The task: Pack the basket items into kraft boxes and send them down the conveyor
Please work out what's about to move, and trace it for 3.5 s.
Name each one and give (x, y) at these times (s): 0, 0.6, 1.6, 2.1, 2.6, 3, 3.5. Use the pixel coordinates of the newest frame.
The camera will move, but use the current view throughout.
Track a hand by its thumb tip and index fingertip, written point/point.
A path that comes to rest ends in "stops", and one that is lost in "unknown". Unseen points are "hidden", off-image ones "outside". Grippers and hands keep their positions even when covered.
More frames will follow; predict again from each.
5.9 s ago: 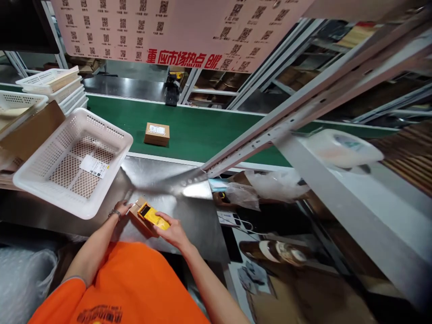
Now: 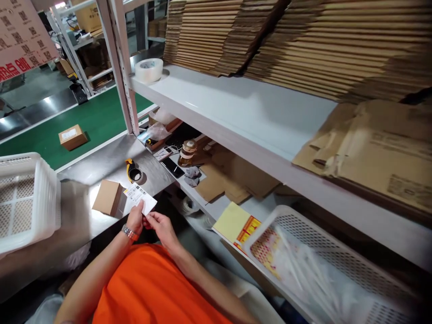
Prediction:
white shipping label: (140, 198) (140, 200) (155, 209) (151, 209) (146, 210) (135, 215) (107, 195)
left hand: (144, 197)/(148, 204) (144, 198)/(148, 202) (150, 207)/(149, 206) unknown

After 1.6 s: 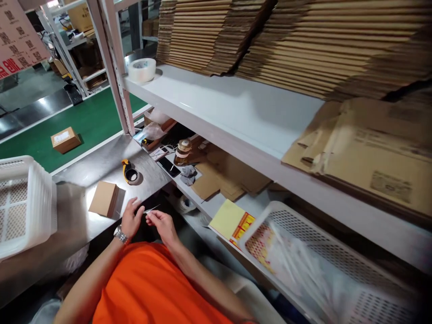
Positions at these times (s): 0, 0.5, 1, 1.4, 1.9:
white shipping label: (151, 209) (147, 210) (142, 210) (131, 215) (103, 197)

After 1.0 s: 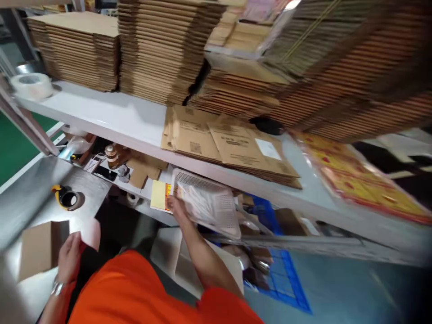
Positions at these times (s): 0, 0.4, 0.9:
white shipping label: (90, 234) (80, 247) (36, 248)
left hand: (85, 230)/(85, 238) (72, 263)/(81, 264) (30, 266)/(31, 264)
right hand: (167, 192)/(163, 195) (78, 237)/(81, 242) (40, 238)/(50, 237)

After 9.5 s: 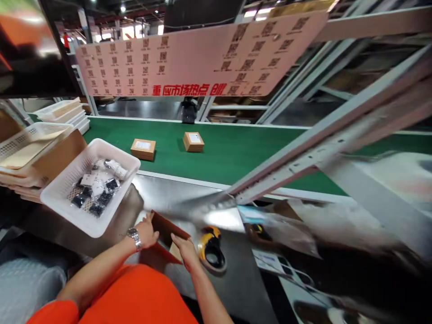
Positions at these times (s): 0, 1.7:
yellow tape dispenser: (212, 249) (207, 242)
right hand: (171, 236)/(172, 232) (215, 244)/(217, 234)

